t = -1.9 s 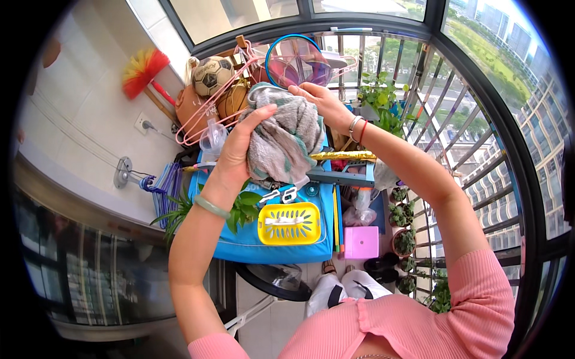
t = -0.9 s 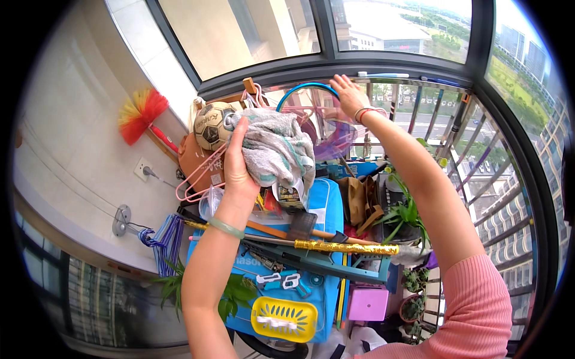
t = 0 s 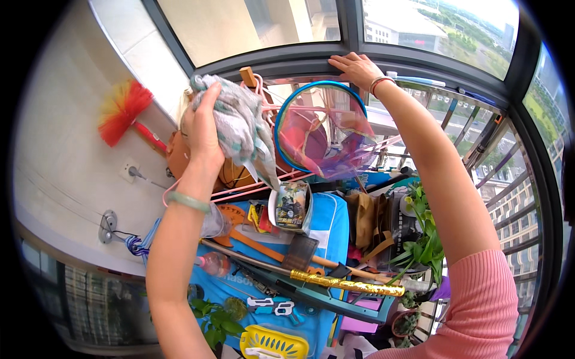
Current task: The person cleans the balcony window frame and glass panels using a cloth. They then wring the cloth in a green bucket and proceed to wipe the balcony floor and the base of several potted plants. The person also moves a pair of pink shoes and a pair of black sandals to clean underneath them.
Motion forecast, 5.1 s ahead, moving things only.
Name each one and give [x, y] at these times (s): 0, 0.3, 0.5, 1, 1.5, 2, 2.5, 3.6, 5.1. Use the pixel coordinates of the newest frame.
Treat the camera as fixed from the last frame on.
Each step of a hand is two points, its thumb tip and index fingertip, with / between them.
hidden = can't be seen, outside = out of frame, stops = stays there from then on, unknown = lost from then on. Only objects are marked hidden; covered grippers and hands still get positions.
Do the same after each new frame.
gray cloth with teal stripes: [239, 124] [250, 81] [267, 85] [249, 79] [257, 82] [214, 81] [228, 76] [220, 87] [198, 90]
left hand: [215, 85]/[219, 83] [248, 43]/[237, 43] [276, 62]/[266, 52] [277, 75]/[274, 73] [292, 77]/[285, 70] [197, 50]/[194, 41] [243, 62]/[248, 57] [231, 72]/[231, 69] [195, 84]/[193, 89]

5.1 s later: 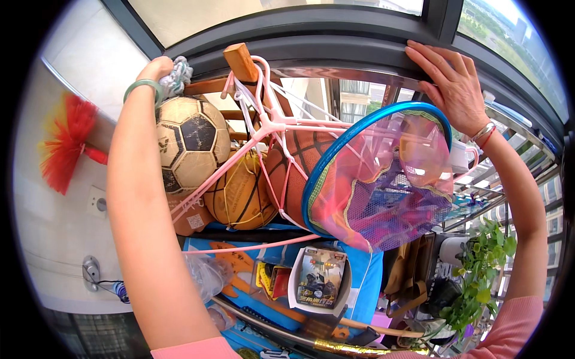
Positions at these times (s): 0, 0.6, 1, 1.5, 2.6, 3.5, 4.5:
gray cloth with teal stripes: [178, 76] [205, 80] [170, 69] [173, 79] [216, 53] [303, 40] [335, 16]
left hand: [172, 70]/[171, 76] [205, 58]/[201, 60] [145, 40]/[143, 45] [168, 59]/[167, 54] [249, 15]/[235, 19] [343, 13]/[335, 6] [393, 56]/[394, 47]

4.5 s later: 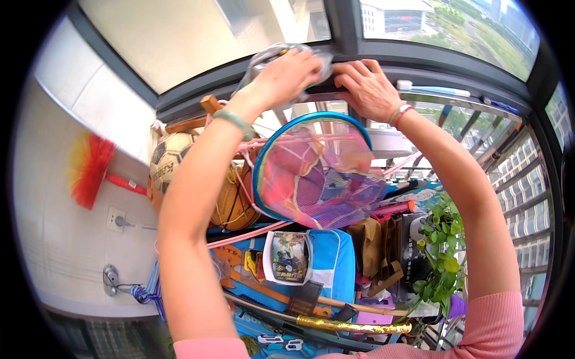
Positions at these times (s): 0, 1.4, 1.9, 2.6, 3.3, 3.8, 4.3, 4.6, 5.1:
gray cloth with teal stripes: [265, 61] [177, 104] [178, 106] [135, 65] [311, 316] outside outside outside outside
left hand: [313, 78]/[313, 71] [163, 88]/[162, 86] [166, 94]/[161, 97] [95, 68]/[103, 54] [190, 281]/[225, 263] outside outside outside outside
right hand: [340, 94]/[339, 84] [347, 91]/[349, 83] [346, 92]/[350, 84] [341, 90]/[345, 82] [379, 276]/[345, 229] outside outside outside outside

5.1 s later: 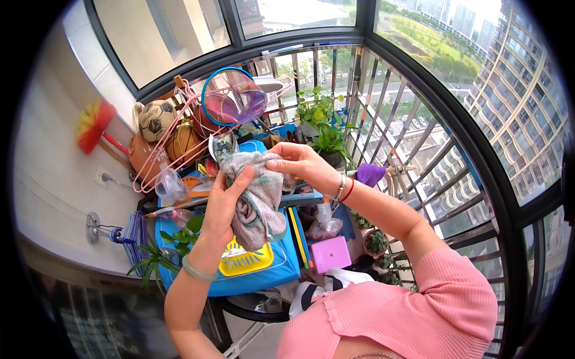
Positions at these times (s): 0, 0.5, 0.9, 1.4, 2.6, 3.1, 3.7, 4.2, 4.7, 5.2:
gray cloth with teal stripes: [257, 197] [231, 270] [219, 351] outside outside outside outside outside outside outside
left hand: [248, 168]/[246, 160] [204, 255]/[207, 241] [193, 351]/[196, 334] outside outside outside outside outside outside outside
right hand: [268, 163]/[266, 164] [223, 232]/[221, 231] [197, 330]/[200, 328] outside outside outside outside outside outside outside

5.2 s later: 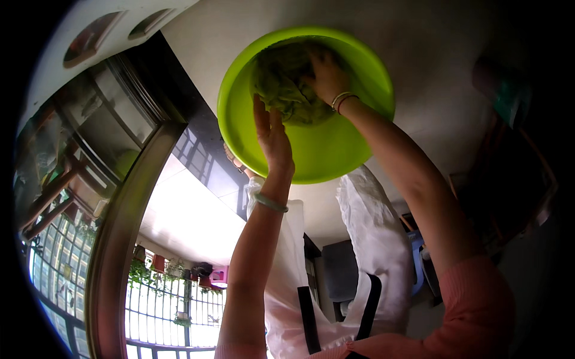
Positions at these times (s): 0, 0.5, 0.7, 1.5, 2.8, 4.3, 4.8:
gray cloth with teal stripes: [289, 83] [295, 97] [297, 129] [295, 90] [299, 87] [302, 82] [295, 138]
left hand: [277, 109]/[262, 96] [280, 83]/[284, 78] [280, 87]/[293, 79] [268, 91]/[270, 88] [271, 94]/[269, 93] [285, 99]/[275, 89] [281, 94]/[293, 87]
right hand: [310, 75]/[312, 53] [298, 108]/[303, 89] [293, 172]/[290, 149] [317, 74]/[317, 74] [318, 77]/[320, 73] [318, 82]/[319, 73] [293, 198]/[296, 176]

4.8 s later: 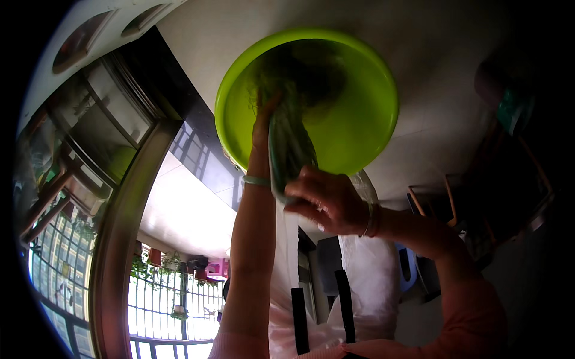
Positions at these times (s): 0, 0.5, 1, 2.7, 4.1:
gray cloth with teal stripes: [289, 144] [278, 127] [288, 85] [330, 165] [319, 166]
left hand: [274, 96]/[287, 89] [273, 116]/[286, 103] [290, 107]/[270, 96] [304, 161]/[324, 148] [343, 227]/[357, 219]
right hand: [288, 206]/[290, 185] [276, 106]/[286, 100] [311, 80]/[312, 75] [345, 83]/[308, 75] [285, 119]/[302, 142]

